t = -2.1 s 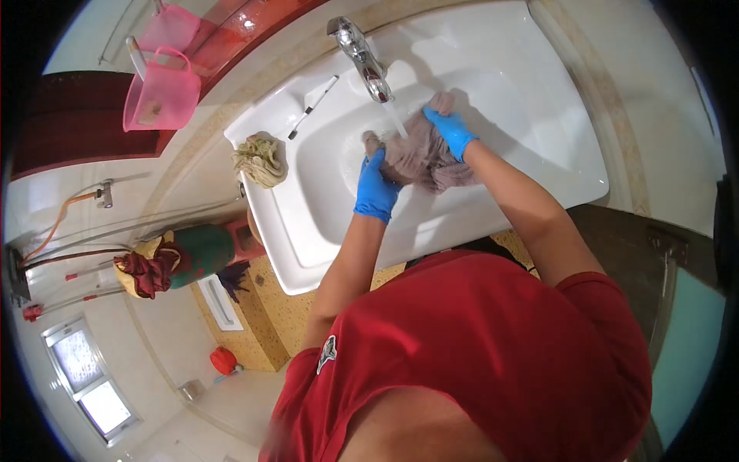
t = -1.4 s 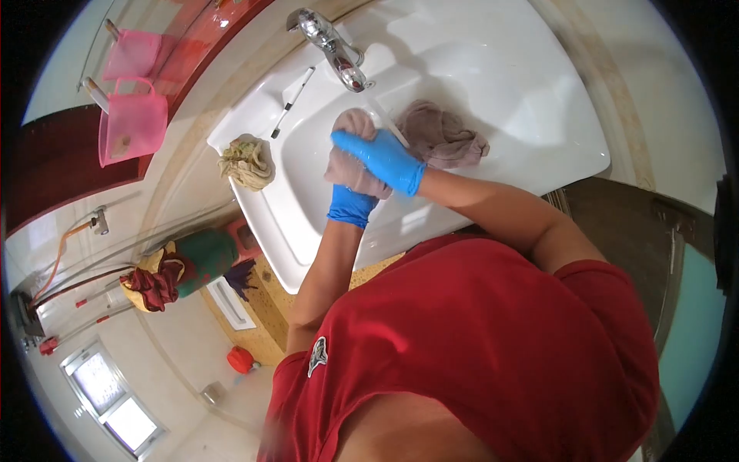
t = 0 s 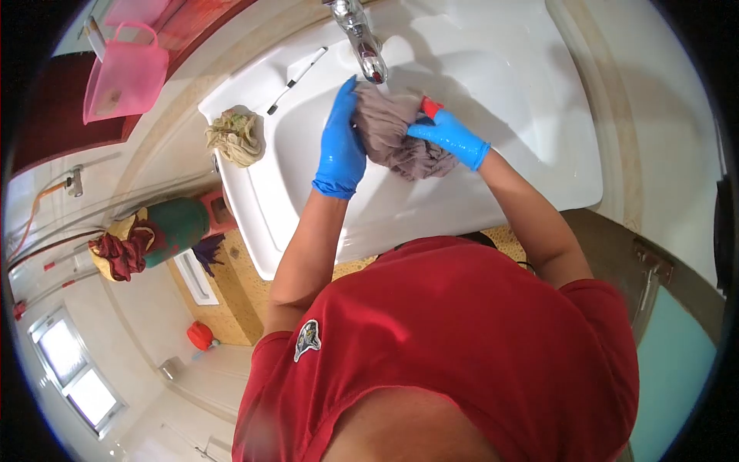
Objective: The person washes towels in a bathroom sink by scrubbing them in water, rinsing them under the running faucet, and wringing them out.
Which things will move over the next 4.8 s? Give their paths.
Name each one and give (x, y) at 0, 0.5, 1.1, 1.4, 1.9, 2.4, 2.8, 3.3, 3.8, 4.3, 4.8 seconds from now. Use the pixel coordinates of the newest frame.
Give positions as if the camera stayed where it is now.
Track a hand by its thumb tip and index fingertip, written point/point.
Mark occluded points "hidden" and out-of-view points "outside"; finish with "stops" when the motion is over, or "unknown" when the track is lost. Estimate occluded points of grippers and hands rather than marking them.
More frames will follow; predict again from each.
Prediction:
mauve towel: (385, 121) (378, 125) (379, 141) (384, 132) (335, 165) (297, 180) (278, 206) (315, 205) (427, 167) (392, 145) (374, 180)
left hand: (349, 97)/(358, 81) (337, 131)/(317, 111) (348, 157)/(337, 127) (362, 188)/(344, 132) (305, 190)/(283, 174) (246, 271)/(229, 269) (238, 268)/(225, 261) (240, 261)/(228, 255) (242, 259)/(231, 252) (245, 256)/(230, 250) (383, 194)/(368, 170)
right hand: (407, 129)/(406, 109) (438, 104)/(436, 96) (434, 122)/(430, 108) (406, 160)/(398, 141) (348, 141)/(335, 137) (257, 219)/(254, 206) (277, 256)/(270, 247) (352, 254)/(345, 239) (501, 185)/(496, 175) (394, 113)/(385, 107) (354, 175)/(345, 156)

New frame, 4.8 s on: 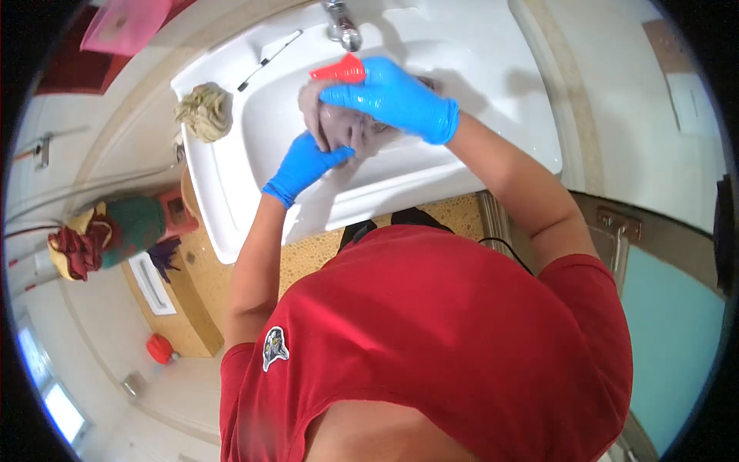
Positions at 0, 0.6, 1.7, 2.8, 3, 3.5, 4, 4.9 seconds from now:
mauve towel: (344, 125) (341, 63) (409, 54) (461, 96) (459, 111) (408, 124) (464, 118) (299, 30)
left hand: (349, 149)/(334, 132) (296, 41)/(288, 24) (403, 82)/(394, 71) (460, 120)/(459, 110) (444, 132)/(443, 122) (392, 114)/(391, 103) (474, 142)/(476, 127) (179, 72)/(175, 57)
right hand: (334, 92)/(323, 86) (385, 64)/(379, 54) (413, 0)/outside (508, 113)/(519, 95) (501, 142)/(515, 131) (440, 140)/(430, 126) (521, 167)/(519, 161) outside

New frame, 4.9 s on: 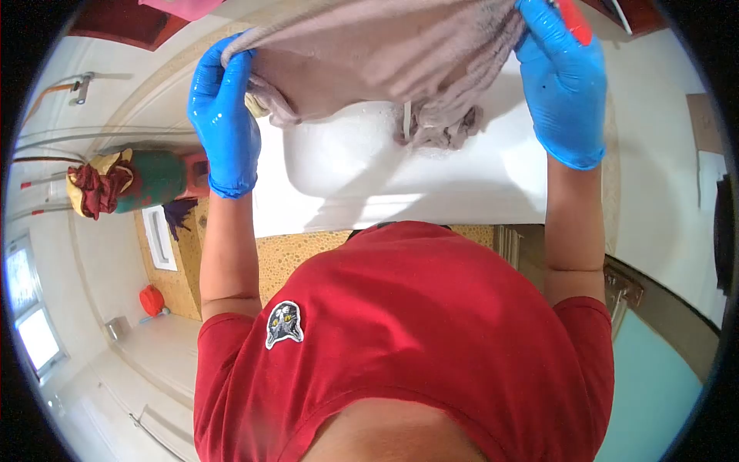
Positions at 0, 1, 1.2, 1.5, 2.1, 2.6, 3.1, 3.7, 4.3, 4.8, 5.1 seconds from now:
mauve towel: (369, 52) (356, 137) (353, 124) (374, 97) (364, 113) (421, 119) (390, 121) (381, 108) (404, 116) (403, 65) (408, 107)
left hand: (240, 57)/(239, 40) (319, 116)/(325, 102) (306, 95)/(319, 81) (296, 93)/(303, 85) (403, 121)/(406, 97) (363, 119)/(376, 123) (356, 98)/(398, 104) (375, 97)/(386, 81) (361, 132)/(362, 117) (290, 81)/(324, 69) (392, 90)/(415, 91)
right hand: (555, 9)/outside (370, 159)/(376, 124) (380, 145)/(379, 128) (426, 79)/(418, 74) (371, 101)/(364, 93) (458, 94)/(446, 89) (391, 143)/(385, 120) (396, 138)/(389, 122) (445, 54)/(427, 74) (475, 38)/(467, 14) (403, 143)/(408, 99)

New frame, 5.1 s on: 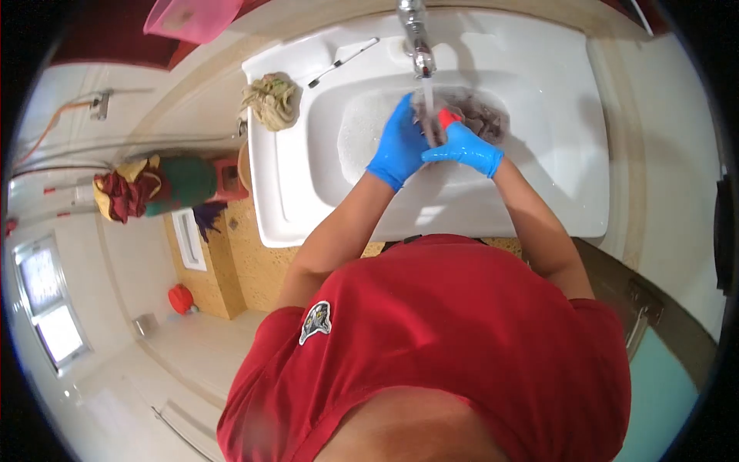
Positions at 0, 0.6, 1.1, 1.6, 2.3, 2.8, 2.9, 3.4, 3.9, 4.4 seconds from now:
mauve towel: (430, 119) (410, 132) (411, 155) (438, 119) (401, 146) (454, 127) (451, 126) (397, 166) (437, 139) (431, 121)
left hand: (412, 103)/(435, 102) (383, 124)/(400, 119) (424, 151)/(422, 132) (401, 111)/(422, 116) (416, 154)/(411, 139) (406, 124)/(414, 127) (404, 122)/(418, 125) (420, 153)/(431, 150) (417, 122)/(434, 120) (413, 119)/(428, 139)
right hand: (426, 155)/(429, 109) (381, 146)/(378, 141) (411, 116)/(417, 119) (474, 102)/(472, 105) (407, 104)/(404, 110) (493, 101)/(496, 104) (491, 99)/(491, 98) (384, 179)/(373, 160) (451, 106)/(461, 110) (459, 109)/(461, 89)

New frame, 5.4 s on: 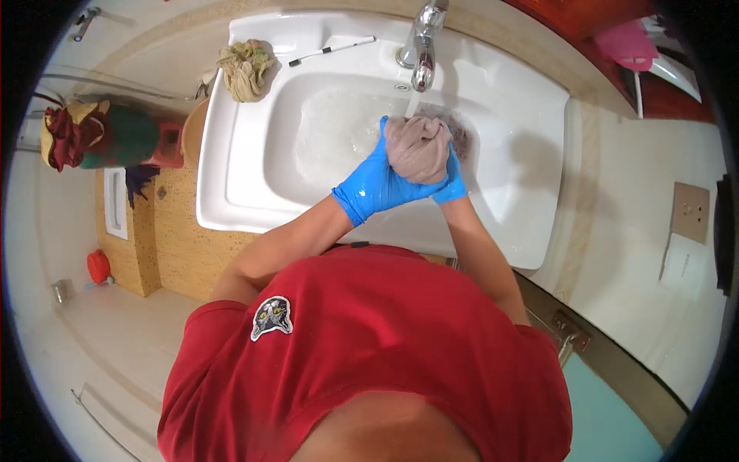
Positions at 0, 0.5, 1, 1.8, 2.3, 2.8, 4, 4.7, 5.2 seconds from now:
mauve towel: (417, 147) (422, 154) (401, 143) (437, 140) (410, 148) (400, 136) (383, 136) (386, 135) (354, 132)
left hand: (444, 177)/(454, 144) (417, 160)/(431, 158) (429, 179)/(418, 151) (415, 123)/(419, 126) (401, 140)/(403, 124) (373, 108)/(372, 72) (364, 109)/(380, 94) (338, 96)/(341, 87) (336, 113)/(344, 99)
right hand: (433, 131)/(418, 121) (432, 117)/(429, 104) (390, 130)/(402, 119) (468, 120)/(468, 102) (440, 139)/(431, 120) (446, 123)/(445, 107) (437, 136)/(443, 122) (449, 116)/(453, 102) (375, 173)/(386, 129)

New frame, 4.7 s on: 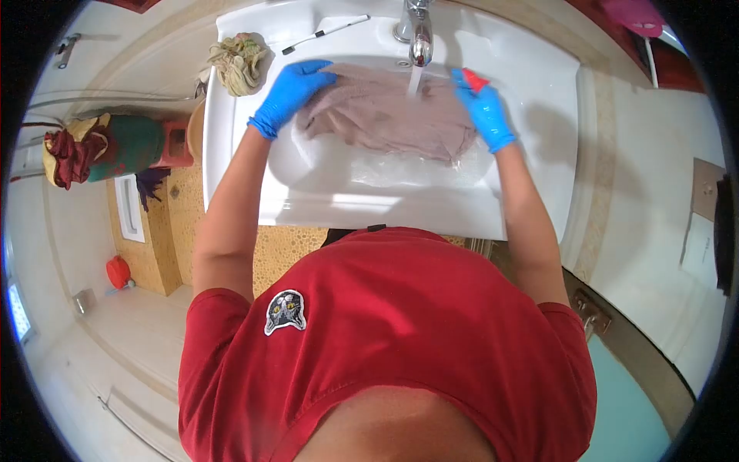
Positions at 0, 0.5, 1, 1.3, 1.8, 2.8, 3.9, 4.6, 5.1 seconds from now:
mauve towel: (387, 113) (352, 113) (361, 78) (410, 67) (394, 115) (413, 133) (414, 127) (474, 150) (455, 149)
left hand: (331, 78)/(334, 69) (327, 96)/(335, 81) (272, 73)/(280, 56) (323, 90)/(329, 81) (352, 128)/(366, 130) (378, 110)/(420, 106) (447, 148)/(442, 131) (463, 168)/(481, 176) (471, 174)/(470, 169)
right hand: (452, 89)/(456, 73) (381, 154)/(389, 108) (445, 83)/(444, 52) (436, 58)/(443, 20) (418, 94)/(412, 90) (461, 91)/(433, 84) (398, 107)/(416, 87) (490, 101)/(472, 90) (440, 113)/(434, 106)

